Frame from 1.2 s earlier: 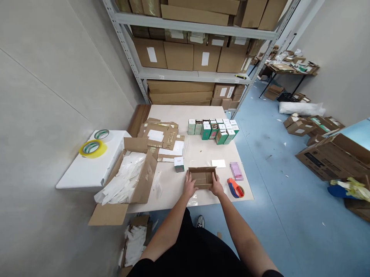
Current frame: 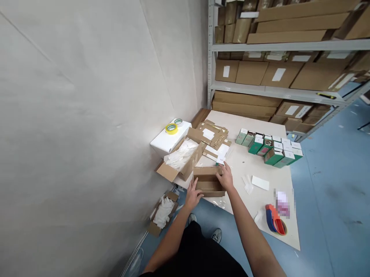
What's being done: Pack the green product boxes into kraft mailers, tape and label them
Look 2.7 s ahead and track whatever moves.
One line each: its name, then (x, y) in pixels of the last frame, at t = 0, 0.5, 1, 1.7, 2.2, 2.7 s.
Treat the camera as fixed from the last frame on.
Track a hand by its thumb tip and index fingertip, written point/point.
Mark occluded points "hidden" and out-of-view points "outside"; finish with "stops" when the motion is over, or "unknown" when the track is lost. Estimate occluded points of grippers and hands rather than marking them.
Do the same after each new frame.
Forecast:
small open kraft mailer box: (209, 182) (198, 182) (198, 182) (218, 179) (240, 184) (243, 186)
bunch of white packing strips: hidden hidden (185, 152) (213, 153) (242, 180) (244, 189)
left hand: (202, 195)/(202, 194) (192, 192)/(193, 191) (192, 193)/(195, 193) (209, 189)/(212, 189) (231, 194)/(233, 193) (234, 195)/(235, 194)
right hand: (217, 172)/(218, 164) (193, 156)/(189, 151) (190, 148)/(188, 149) (221, 155)/(217, 154) (244, 194)/(242, 190) (253, 187)/(253, 180)

